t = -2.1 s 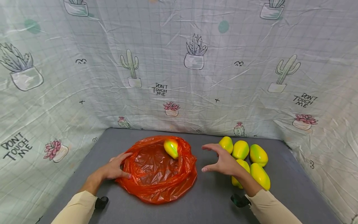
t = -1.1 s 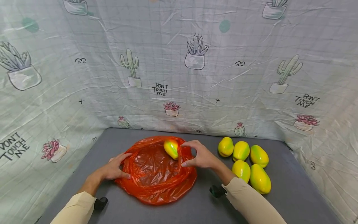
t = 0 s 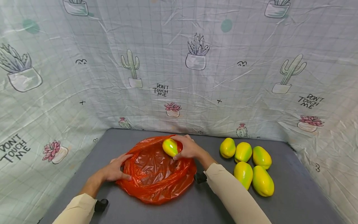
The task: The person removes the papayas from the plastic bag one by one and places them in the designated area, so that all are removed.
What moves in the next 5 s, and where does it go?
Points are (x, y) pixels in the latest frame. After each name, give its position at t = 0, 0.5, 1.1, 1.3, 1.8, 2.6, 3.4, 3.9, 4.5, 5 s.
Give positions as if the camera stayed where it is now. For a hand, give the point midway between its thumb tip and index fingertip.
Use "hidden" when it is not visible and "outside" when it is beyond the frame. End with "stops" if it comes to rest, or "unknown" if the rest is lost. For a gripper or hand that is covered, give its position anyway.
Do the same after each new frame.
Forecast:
yellow-green papaya: (171, 147) (168, 150) (165, 153) (165, 154) (161, 156) (161, 159) (160, 158) (161, 158) (162, 153) (169, 149)
right hand: (170, 149) (168, 152) (163, 155) (162, 155) (161, 157) (161, 162) (156, 159) (157, 159) (158, 154) (166, 150)

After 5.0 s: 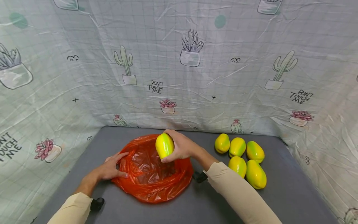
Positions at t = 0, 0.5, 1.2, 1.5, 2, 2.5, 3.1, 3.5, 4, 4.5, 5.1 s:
yellow-green papaya: (164, 146) (175, 144) (187, 144) (191, 145) (200, 144) (209, 145) (214, 147) (218, 148) (219, 151) (220, 154) (220, 157)
right hand: (161, 147) (172, 144) (183, 145) (187, 145) (196, 144) (206, 145) (212, 146) (215, 148) (216, 151) (218, 153) (217, 157)

